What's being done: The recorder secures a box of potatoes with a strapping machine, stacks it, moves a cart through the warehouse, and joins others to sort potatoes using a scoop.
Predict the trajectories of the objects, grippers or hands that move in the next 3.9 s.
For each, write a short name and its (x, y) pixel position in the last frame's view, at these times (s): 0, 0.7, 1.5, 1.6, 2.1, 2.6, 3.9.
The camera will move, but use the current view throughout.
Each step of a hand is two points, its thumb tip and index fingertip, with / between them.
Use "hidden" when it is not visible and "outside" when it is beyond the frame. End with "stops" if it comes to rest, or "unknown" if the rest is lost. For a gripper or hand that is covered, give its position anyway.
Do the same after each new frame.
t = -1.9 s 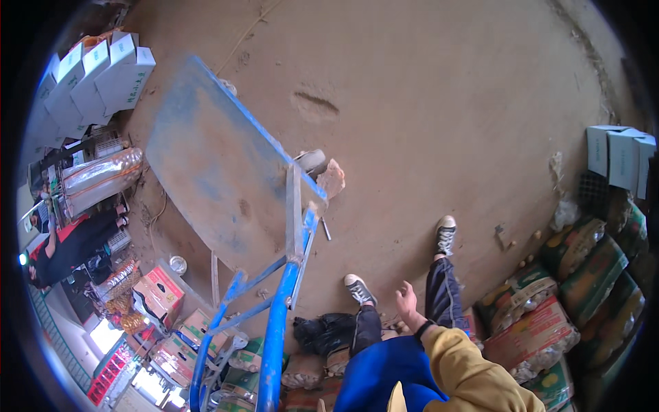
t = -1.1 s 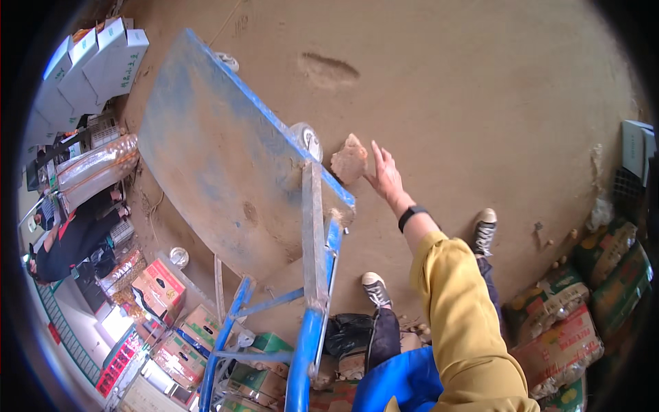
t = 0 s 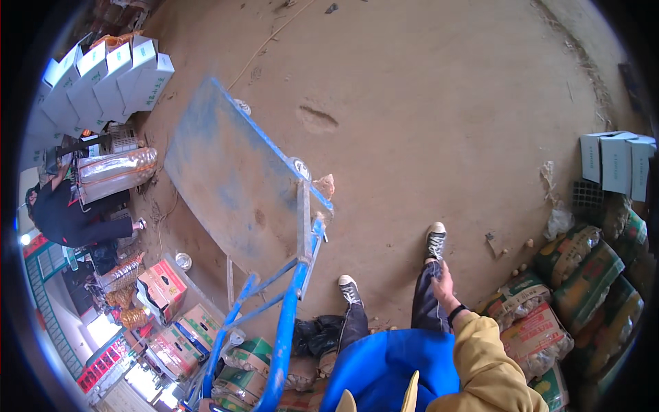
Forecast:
blue platform cart: (245, 196) (213, 198) hidden hidden hidden hidden hidden
left hand: (215, 404)/(210, 400) (228, 368)/(210, 355) outside outside outside unknown
right hand: (434, 277)/(444, 260) (523, 309)/(534, 293) (601, 202)/(598, 203) (603, 195)/(599, 199) unknown

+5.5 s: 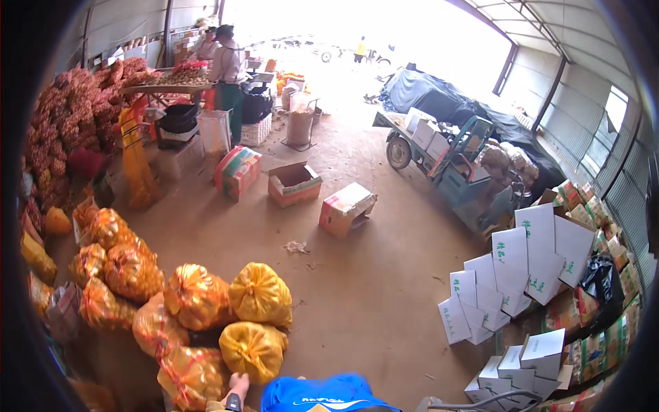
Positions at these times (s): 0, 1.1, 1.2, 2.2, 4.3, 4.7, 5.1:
left hand: (248, 375)/(241, 374) (251, 221)/(252, 224) (249, 203)/(250, 206) (171, 195)/(171, 199) (92, 122)/(93, 121) (96, 88)/(100, 87) (104, 79)/(106, 79)
right hand: (375, 400)/(376, 400) (346, 219)/(346, 227) (345, 224)/(346, 231) (226, 175)/(229, 179) (147, 164)/(151, 166) (134, 146)/(137, 148) (129, 139)/(131, 140)

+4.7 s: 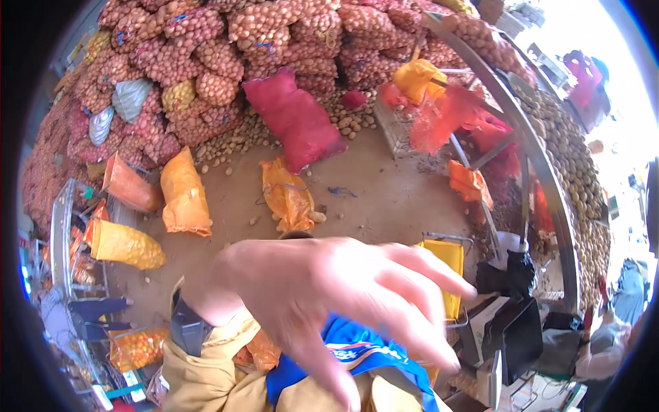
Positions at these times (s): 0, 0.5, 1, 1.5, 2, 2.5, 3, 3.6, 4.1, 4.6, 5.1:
left hand: outside/(451, 366) (520, 96)/(533, 131) (430, 20)/(442, 30) (409, 44)/(420, 50) (408, 73)/(416, 82) (385, 171)/(370, 178) (392, 214)/(384, 209) (426, 151)/(427, 154) (473, 37)/(475, 42) (470, 2)/(489, 11) (545, 48)/(552, 50)
right hand: (408, 341)/(411, 333) (409, 308)/(411, 299) (428, 235)/(431, 229) (401, 206)/(405, 207) (382, 204)/(389, 200) (383, 197)/(390, 198) (388, 194)/(394, 196) (398, 192)/(402, 196) (402, 194)/(411, 202) (433, 193)/(436, 208) (467, 196)/(463, 203)

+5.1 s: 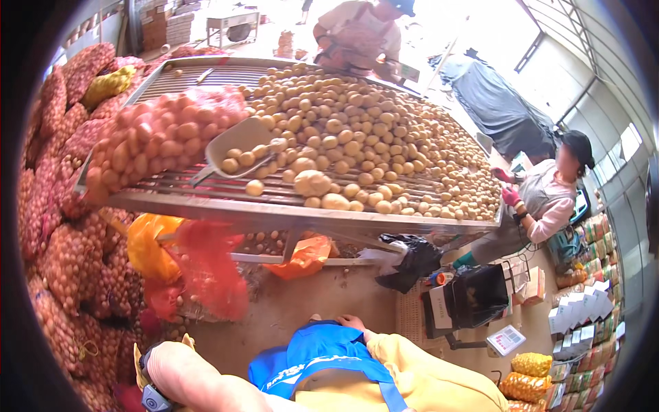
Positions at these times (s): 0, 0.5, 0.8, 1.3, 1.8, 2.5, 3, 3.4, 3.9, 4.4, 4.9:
gray work glove: hidden hidden hidden hidden hidden hidden hidden hidden hidden (432, 199) (390, 194)
left hand: outside (391, 168)/(416, 128) unknown
right hand: (337, 317)/(339, 318) (341, 286)/(336, 286) (351, 279)/(345, 278) (409, 264)/(413, 268) (408, 259)/(405, 257) (420, 256)/(420, 256) (421, 254)/(420, 250) (425, 251)/(421, 248) (433, 240)/(430, 237) (449, 183)/(445, 183) (416, 253)/(412, 256)

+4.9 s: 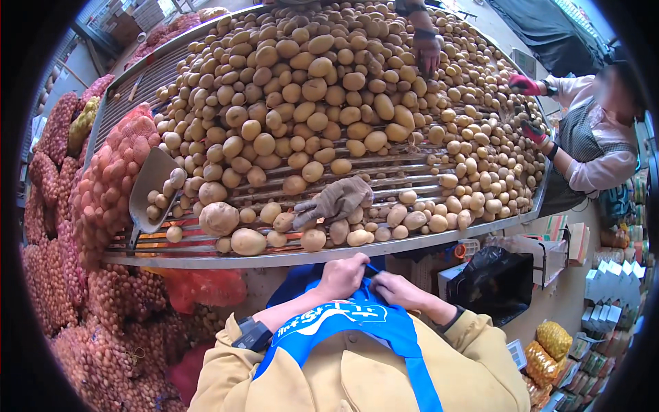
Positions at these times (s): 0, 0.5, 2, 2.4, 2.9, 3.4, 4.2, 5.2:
gray work glove: hidden hidden (340, 200) (343, 184) (342, 180) (351, 184) (346, 190) (358, 167)
left hand: (363, 266)/(365, 262) (391, 272)/(398, 263) (376, 247)/(376, 238) (320, 168)/(339, 164) (325, 162)/(340, 160) (366, 216)/(339, 174) (350, 189)/(348, 188) (373, 203)/(377, 188)
right hand: (375, 287)/(371, 288) (395, 292)/(391, 289) (359, 209)/(358, 198) (368, 210)/(369, 198) (349, 226)/(364, 197) (367, 198)/(366, 192) (361, 216)/(356, 214) (345, 160)/(346, 144)

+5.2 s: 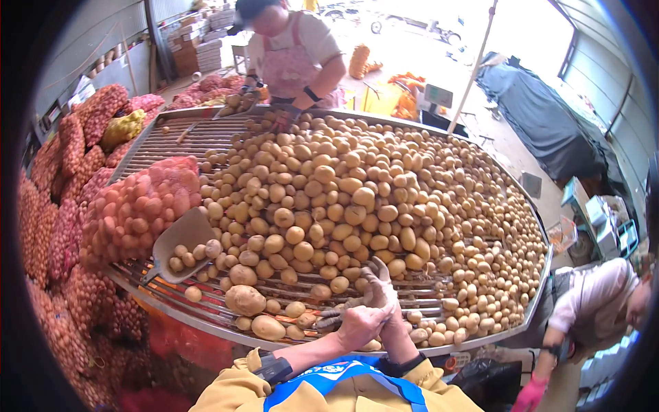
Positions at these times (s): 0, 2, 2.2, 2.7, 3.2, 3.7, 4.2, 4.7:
gray work glove: (335, 313) (335, 313) (335, 313) (335, 313) (367, 305) (376, 299) (381, 295) (385, 294)
gray work glove: (381, 288) (393, 298) (393, 303) (385, 301) (413, 318) (399, 322) stops
left hand: (389, 320)/(396, 308) (388, 348)/(381, 344) (389, 353)/(382, 349) (401, 335)/(400, 330) (364, 297)/(357, 292) (373, 302)/(369, 300) (373, 315)/(378, 309) (364, 311)/(373, 309)
right hand: (370, 280)/(373, 267) (420, 277)/(401, 260) (365, 290)/(375, 269) (355, 304)/(370, 272) (404, 294)/(409, 287) (383, 298)/(373, 288) (373, 326)/(373, 280) (381, 304)/(389, 291)

